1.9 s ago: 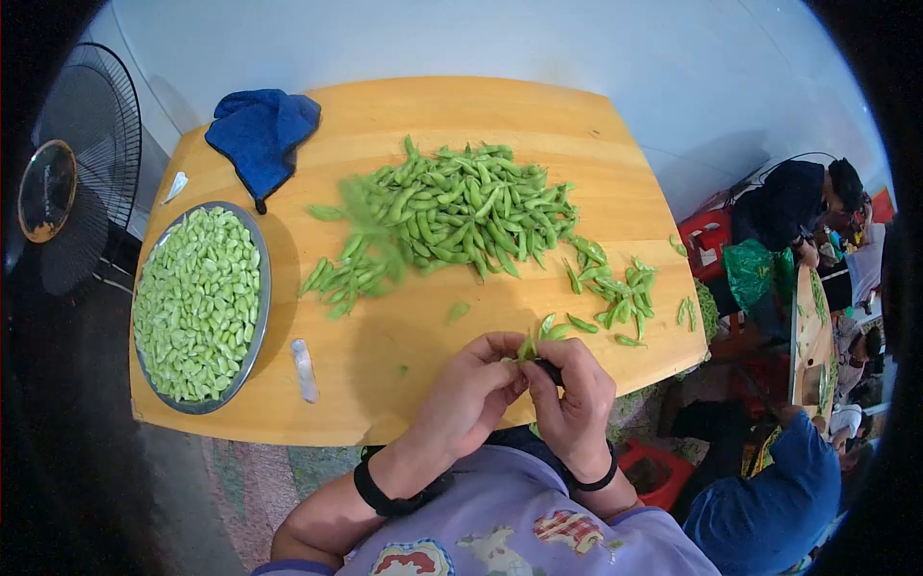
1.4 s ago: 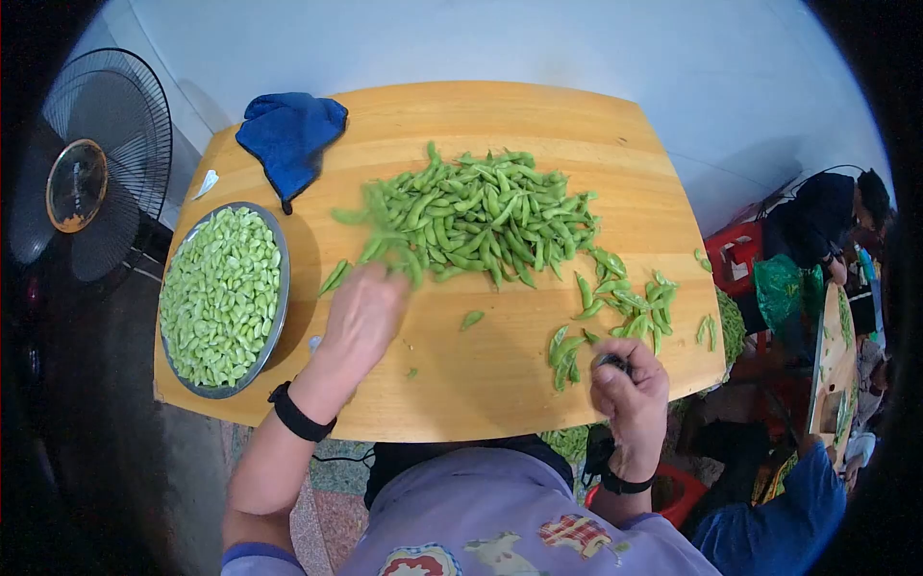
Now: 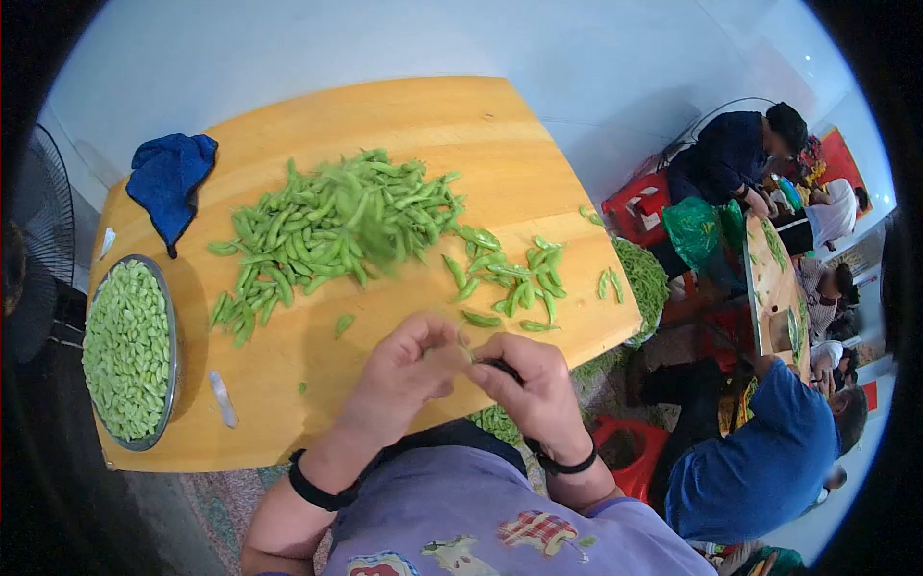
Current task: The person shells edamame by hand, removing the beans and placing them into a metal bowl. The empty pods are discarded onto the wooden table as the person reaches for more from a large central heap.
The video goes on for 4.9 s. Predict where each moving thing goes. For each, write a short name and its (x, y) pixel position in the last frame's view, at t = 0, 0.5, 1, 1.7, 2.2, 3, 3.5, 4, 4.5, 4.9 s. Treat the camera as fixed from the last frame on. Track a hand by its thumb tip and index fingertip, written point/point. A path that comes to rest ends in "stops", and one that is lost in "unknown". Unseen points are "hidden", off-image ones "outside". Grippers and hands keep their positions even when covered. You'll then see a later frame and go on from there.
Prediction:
small black shelling blade: (499, 369) (486, 372) (518, 339) (501, 352) (487, 363) (504, 388) (509, 373) (503, 368) (500, 380) (498, 375)
green edamame pod: (464, 350) (443, 359) hidden hidden hidden hidden hidden hidden hidden hidden
green edamame pod: hidden hidden hidden (428, 331) (450, 343) (464, 393) (461, 364) (464, 347) (473, 360) (472, 365)
left hand: (457, 343)/(459, 349) (443, 374)/(446, 361) (315, 270)/(313, 257) (419, 342)/(413, 338) (439, 323)/(446, 335) (459, 365)/(460, 380) (477, 385)/(461, 379) (456, 362)/(453, 356) (461, 373)/(455, 361) (459, 378)/(454, 371)
right hand: (473, 372)/(474, 359) (460, 378)/(463, 370) (497, 341)/(512, 291) (445, 356)/(436, 319) (464, 376)/(452, 361) (488, 408)/(477, 401) (496, 380)/(485, 388) (482, 377)/(492, 340) (478, 389)/(491, 364) (479, 385)/(492, 369)

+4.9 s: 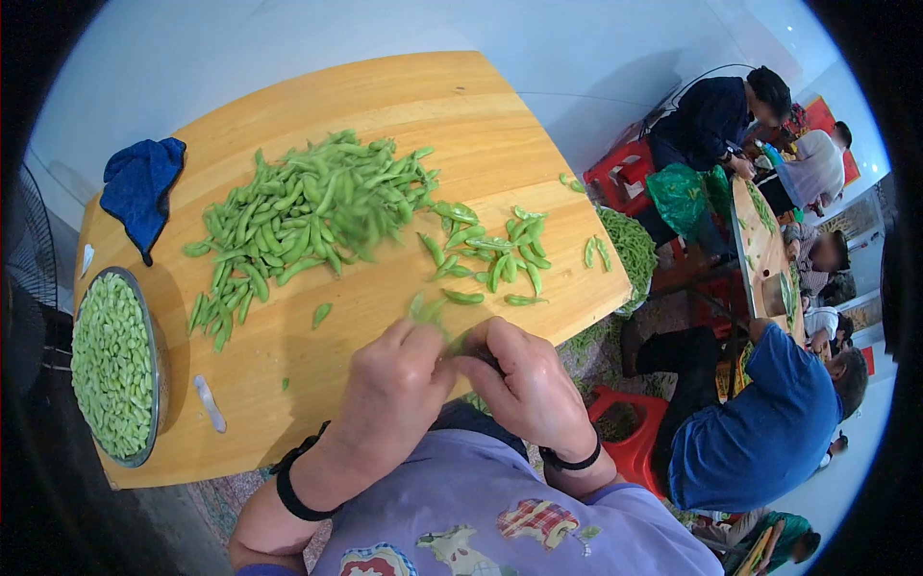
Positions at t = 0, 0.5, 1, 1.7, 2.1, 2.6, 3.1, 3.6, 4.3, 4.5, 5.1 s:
small black shelling blade: (482, 356) (480, 342) (485, 359) (482, 345) (470, 330) (489, 334) (490, 336) (494, 344) (496, 354) (500, 359) (524, 305)
green edamame pod: hidden hidden hidden hidden (397, 280) (445, 303) (446, 307) (448, 309) (456, 348) (456, 320) hidden
left hand: (440, 362)/(434, 354) (423, 336)/(423, 315) (418, 345)/(418, 333) (309, 244)/(298, 249) (396, 295)/(397, 282) (451, 323)/(447, 311) (443, 310)/(441, 308) (449, 317)/(450, 313) (449, 349)/(452, 349) (467, 342)/(456, 336) (331, 273)/(330, 271)
right hand: (461, 368)/(474, 349) (459, 345)/(456, 352) (460, 366)/(455, 361) (459, 355)/(465, 347) (448, 346)/(439, 323) (464, 355)/(460, 330) (465, 352)/(463, 327) (467, 362)/(469, 340) (479, 369)/(465, 363) (472, 367)/(477, 353) (499, 308)/(509, 269)

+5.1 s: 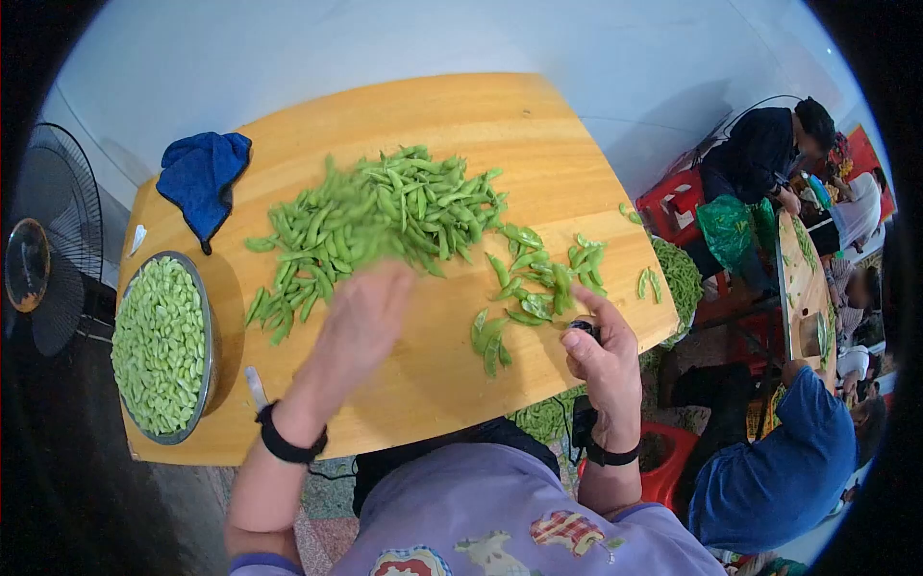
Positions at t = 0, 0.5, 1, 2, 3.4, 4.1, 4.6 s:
small black shelling blade: (584, 331) (555, 346) (542, 350) (544, 386) (544, 366) (521, 354) (513, 341)
green edamame pod: hidden hidden (500, 344) (514, 382) (496, 337) (488, 336) (482, 328)
left hand: (407, 285)/(405, 282) (381, 274)/(376, 271) (486, 317)/(487, 313) (503, 365)/(499, 368) (522, 354)/(495, 358) (498, 353)/(498, 336) (467, 324)/(467, 296)
right hand: (563, 333)/(573, 296) (564, 341)/(552, 338) (529, 361)/(514, 342) (525, 399)/(521, 387) (515, 370)/(518, 359) (506, 362)/(502, 358) (503, 347)/(498, 349)

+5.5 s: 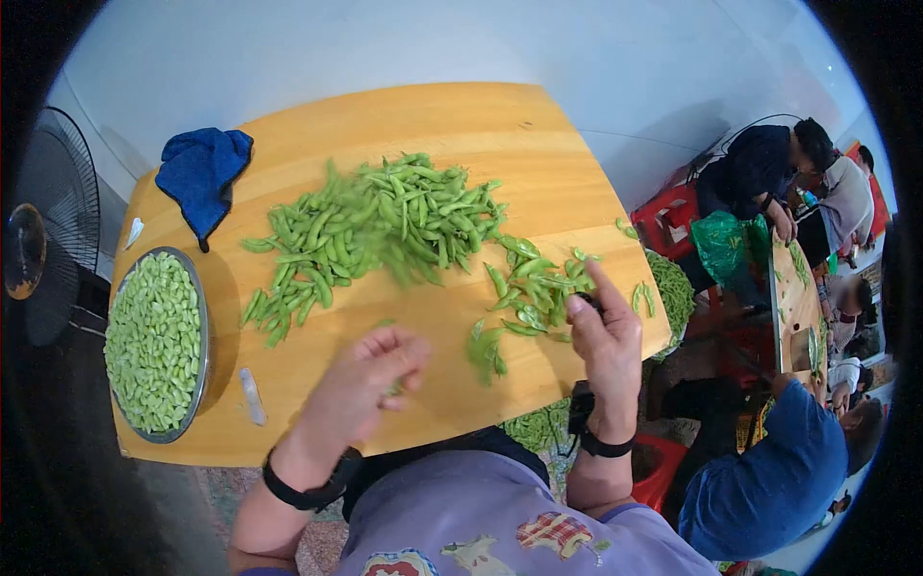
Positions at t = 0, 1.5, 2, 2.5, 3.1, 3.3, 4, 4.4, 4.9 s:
small black shelling blade: (587, 304) (546, 360) (547, 389) (549, 372) (538, 374) (535, 376) (511, 356) (498, 365) (494, 331)
green edamame pod: hidden (504, 375) (520, 417) (511, 391) (499, 395) (500, 403) (478, 353) (467, 354) (460, 338)
left hand: (420, 340)/(425, 353) (515, 344)/(512, 342) (521, 375)/(521, 368) (515, 361)/(504, 366) (506, 370)/(496, 369) (504, 375)/(492, 375) (466, 329)/(465, 319) (470, 341)/(460, 329) (453, 325)/(450, 316)
right hand: (575, 303)/(580, 277) (525, 376)/(519, 369) (543, 409)/(534, 405) (522, 386)/(519, 380) (515, 389)/(513, 383) (517, 388)/(510, 383) (488, 358)/(489, 358) (474, 360)/(481, 357) (474, 334)/(475, 334)

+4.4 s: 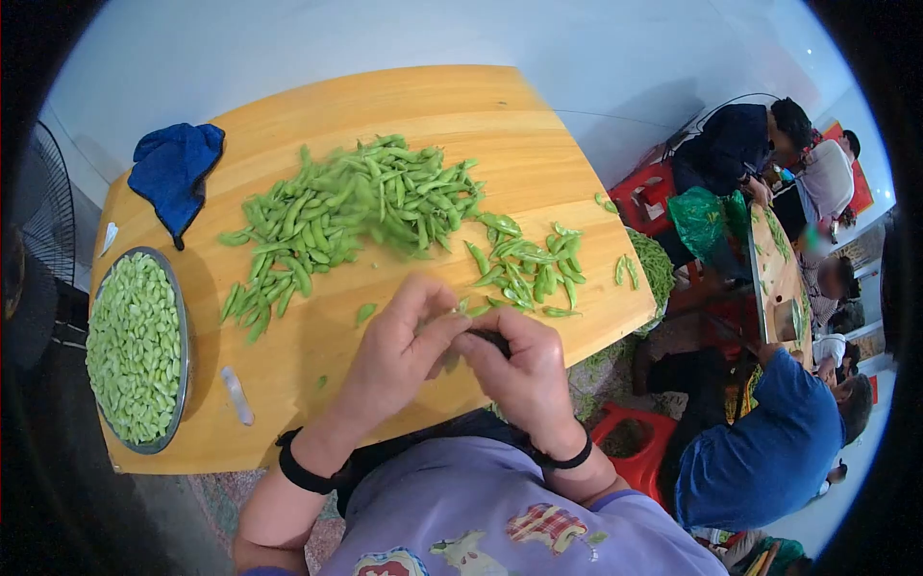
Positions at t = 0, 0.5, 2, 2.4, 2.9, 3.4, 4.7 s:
small black shelling blade: (489, 340) (482, 305) (503, 326) (501, 338) (490, 354) (492, 361) (590, 303)
green edamame pod: (456, 331) (448, 314) (466, 304) (464, 315) (454, 321) (459, 325) hidden
left hand: (458, 317)/(447, 305) (440, 301)/(436, 292) (471, 339)/(459, 336) (454, 339)/(459, 355) (446, 338)/(458, 338) (445, 340)/(459, 333) (90, 315)/(85, 277)
right hand: (464, 337)/(470, 333) (463, 309)/(463, 310) (477, 334)/(474, 320) (476, 343)/(483, 342) (472, 353)/(481, 349) (474, 355)/(477, 352) (577, 299)/(574, 292)

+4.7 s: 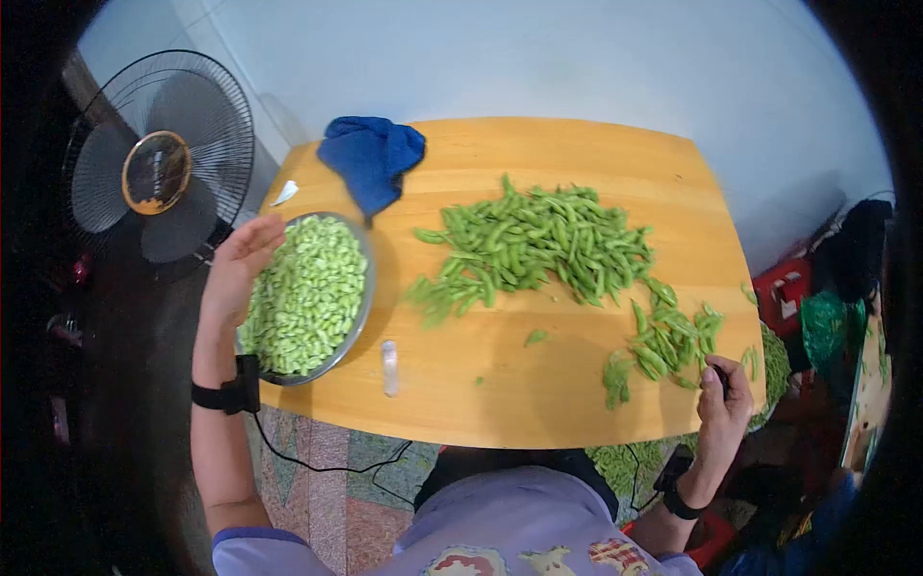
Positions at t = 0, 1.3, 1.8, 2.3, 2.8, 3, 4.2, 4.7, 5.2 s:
small black shelling blade: (718, 377) (643, 395) (658, 405) (654, 414) (648, 402) (646, 397) (654, 396) (649, 393) (650, 403)
green edamame pod: hidden (615, 384) (630, 399) (626, 404) (623, 411) (618, 411) hidden hidden hidden
left hand: (272, 251)/(276, 218) (601, 390)/(601, 386) (616, 402)/(614, 402) (617, 411)/(621, 396) (614, 408)/(624, 397) (604, 399)/(616, 385) (484, 315)/(480, 305) (628, 366)/(626, 367) (635, 378)/(633, 379)
right hand: (709, 371)/(709, 365) (630, 405)/(625, 386) (638, 414)/(638, 398) (636, 414)/(640, 409) (638, 403)/(634, 399) (636, 398)/(632, 395) (637, 400)/(636, 383) (632, 400)/(631, 385) (630, 409)/(637, 398)

